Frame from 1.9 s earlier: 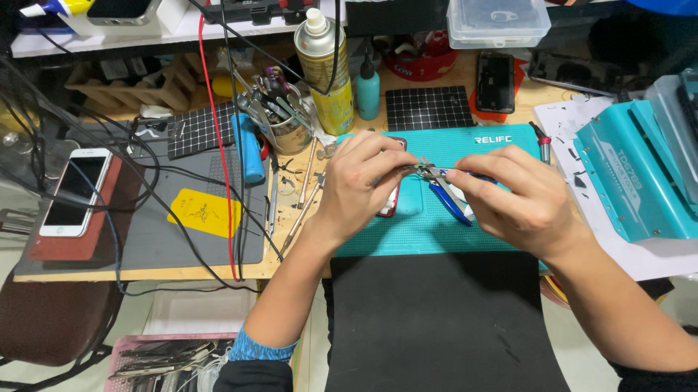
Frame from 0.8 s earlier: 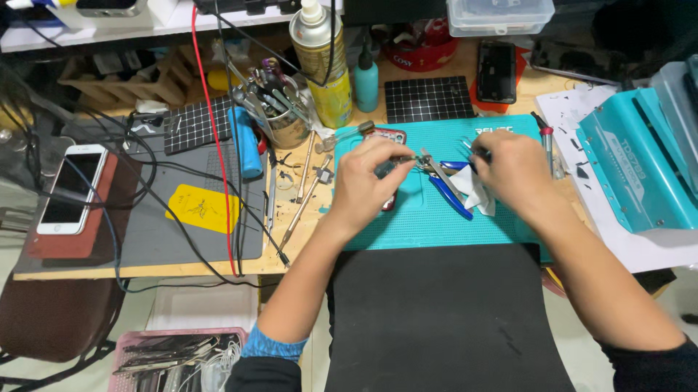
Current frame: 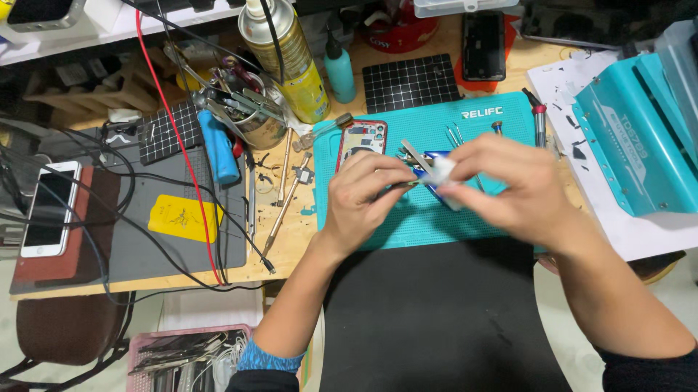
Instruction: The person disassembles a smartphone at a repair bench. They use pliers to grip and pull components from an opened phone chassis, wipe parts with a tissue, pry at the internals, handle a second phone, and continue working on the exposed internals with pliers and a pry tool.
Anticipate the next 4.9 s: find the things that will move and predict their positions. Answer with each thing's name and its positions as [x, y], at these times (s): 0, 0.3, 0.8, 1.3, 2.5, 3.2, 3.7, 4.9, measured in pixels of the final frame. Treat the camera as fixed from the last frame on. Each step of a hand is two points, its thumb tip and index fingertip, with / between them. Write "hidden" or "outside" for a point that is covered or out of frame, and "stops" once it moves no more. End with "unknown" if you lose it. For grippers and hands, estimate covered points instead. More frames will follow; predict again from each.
black flex cable assembly: [410, 183] [402, 182] [400, 182] [397, 182] [406, 158] [407, 165] [407, 166] [427, 186]
white tissue: [442, 174] [425, 184] [454, 155] [443, 165] [452, 142] stops
left hand: [406, 188]/[408, 176] [410, 184]/[408, 174] [408, 182]/[407, 174] [404, 181]/[403, 173] [406, 157]/[411, 146] [402, 174]/[396, 156] [404, 176]/[401, 159] [402, 181]/[413, 181]
right hand: [450, 185]/[457, 176] [424, 175]/[424, 164] [449, 150]/[454, 135] [438, 169]/[435, 152] [437, 157]/[431, 150] [441, 170]/[446, 157] [440, 168]/[445, 163] [445, 171]/[438, 179]

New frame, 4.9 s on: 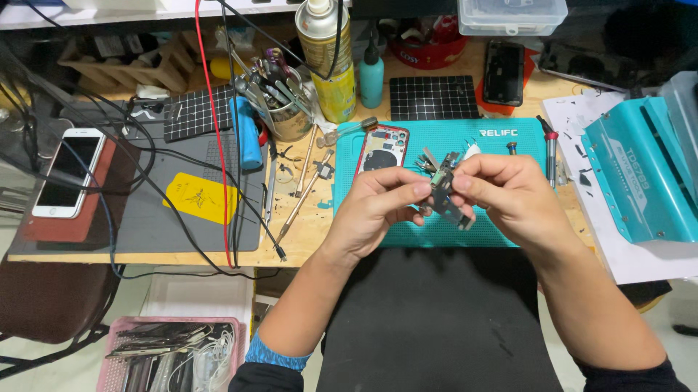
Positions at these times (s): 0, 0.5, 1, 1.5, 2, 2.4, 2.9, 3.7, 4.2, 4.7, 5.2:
black flex cable assembly: [443, 194] [445, 199] [448, 199] [417, 159] [426, 160] [421, 156] [426, 168] [418, 154] [419, 146] [434, 152] [426, 164]
white tissue: [472, 152] [472, 152] [472, 152] [471, 168] [446, 136] [447, 144] [447, 152] [426, 149] [492, 136] [434, 159] [456, 141]
left hand: [421, 186]/[430, 187] [424, 189]/[433, 190] [424, 187]/[432, 188] [401, 152]/[404, 148] [414, 158]/[415, 152] [412, 160]/[412, 154] [414, 170]/[420, 154] [413, 168]/[409, 149] [405, 168]/[401, 150] [424, 180]/[421, 155] [420, 184]/[421, 163]
right hand: [462, 181]/[453, 188] [462, 189]/[454, 195] [464, 181]/[454, 187] [471, 183]/[479, 169] [458, 154]/[460, 143] [452, 158]/[457, 143] [460, 161]/[458, 153] [441, 181]/[437, 168] [514, 139]/[527, 126] [456, 169]/[456, 161] [473, 150]/[475, 139]

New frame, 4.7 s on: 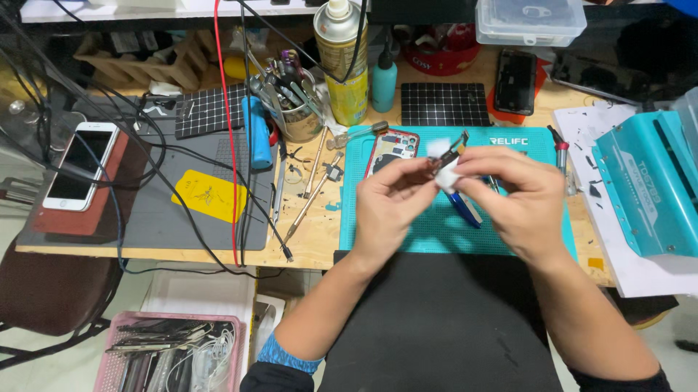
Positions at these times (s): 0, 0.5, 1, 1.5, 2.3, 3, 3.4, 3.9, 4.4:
black flex cable assembly: [445, 159] [436, 170] [440, 177] [431, 175] [461, 142] [447, 138] [440, 138] stops
white tissue: [445, 166] [467, 149] [465, 160] [452, 170] [501, 181] stops
red phone chassis: [393, 152] [393, 152] [393, 152] [393, 152] [393, 152] [390, 169] [391, 163] [394, 162] [426, 126]
left hand: [433, 186]/[431, 161] [429, 190]/[431, 169] [433, 188]/[433, 180] [430, 180]/[432, 173] [434, 144]/[441, 134] [369, 194]/[378, 181] [370, 196]/[378, 185] [378, 194]/[382, 175] [377, 131]/[387, 106]
right hand: [466, 177]/[467, 168] [484, 158]/[487, 147] [468, 156]/[467, 147] [461, 161]/[458, 153] [482, 149]/[482, 123] [461, 149]/[456, 140] [447, 174]/[443, 158] [409, 180]/[412, 167] [445, 159]/[458, 147]

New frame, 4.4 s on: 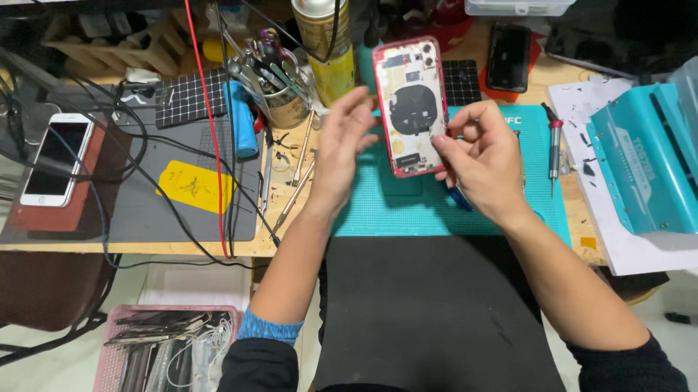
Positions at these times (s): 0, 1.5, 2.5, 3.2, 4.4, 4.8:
red phone chassis: [412, 107] [416, 118] [401, 122] [399, 117] [382, 115] [378, 116]
left hand: [365, 113]/[376, 87] [372, 103]/[442, 114] [359, 84]/[426, 98] [365, 79]/[424, 99] [341, 82]/[406, 101] [337, 84]/[401, 100]
right hand: [437, 141]/[450, 128] [413, 179]/[421, 172] [416, 181]/[396, 167] [410, 176]/[397, 163] [393, 176]/[385, 164] [394, 177]/[382, 166]

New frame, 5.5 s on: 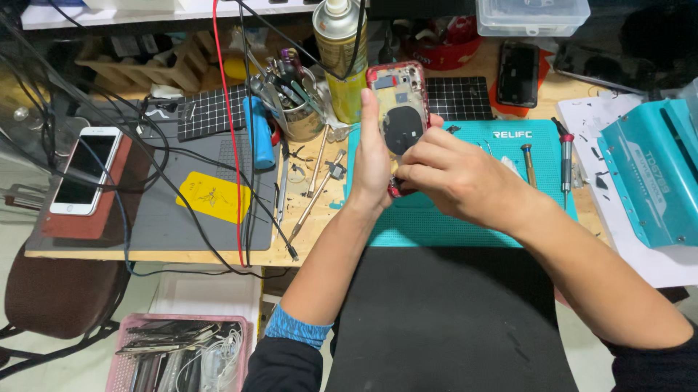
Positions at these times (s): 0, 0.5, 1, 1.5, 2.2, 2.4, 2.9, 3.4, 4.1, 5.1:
red phone chassis: [400, 126] [396, 130] [397, 135] [398, 137] [394, 127] [388, 129] [389, 127] [434, 93] [431, 98] [443, 132]
left hand: [358, 92]/[424, 111] [356, 99]/[419, 118] [356, 104]/[419, 117] [361, 107]/[422, 125] [353, 96]/[418, 111] [345, 100]/[414, 112] [338, 100]/[412, 90] [422, 155]/[421, 162] [421, 160]/[420, 165] [423, 177]/[425, 172]
right hand: [415, 186]/[401, 175] [412, 193]/[403, 180] [410, 198]/[400, 182] [410, 198]/[399, 187] [414, 189]/[398, 177] [399, 194]/[393, 181] [446, 154]/[444, 132] [451, 147]/[447, 148] [481, 141]/[450, 148] [455, 155]/[448, 146]

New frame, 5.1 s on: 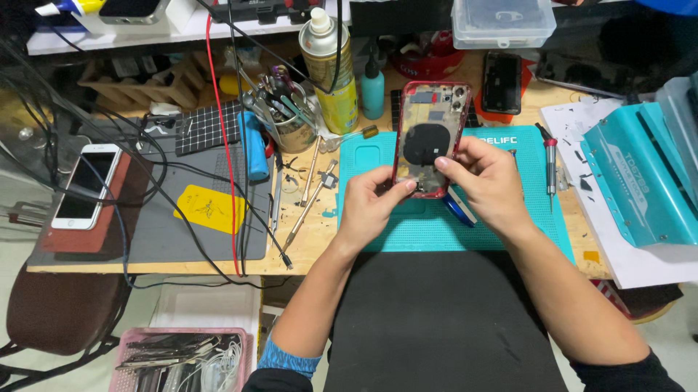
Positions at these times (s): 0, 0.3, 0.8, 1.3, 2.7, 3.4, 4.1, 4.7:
white tissue: [493, 178] [493, 178] [493, 178] [493, 178] [493, 178] [493, 178] [487, 185] [513, 185]
red phone chassis: [430, 139] [436, 145] [429, 141] [327, 149] hidden hidden hidden hidden
flat metal pry tool: [461, 204] [461, 204] [461, 204] [461, 204] [461, 204] [461, 204] [456, 197] [415, 165]
left hand: [413, 184]/[415, 179] [416, 173]/[419, 159] [413, 153]/[415, 148] [321, 184]/[319, 156] [223, 212]/[223, 206] [296, 223]/[305, 220] [434, 176]/[441, 174] [393, 174]/[392, 170]
right hand: [442, 161]/[436, 152] [447, 165]/[442, 158] [447, 167]/[438, 163] [351, 181]/[349, 187] [317, 196]/[323, 193] [449, 123]/[449, 127] [482, 185]/[489, 164] [503, 186]/[513, 178]

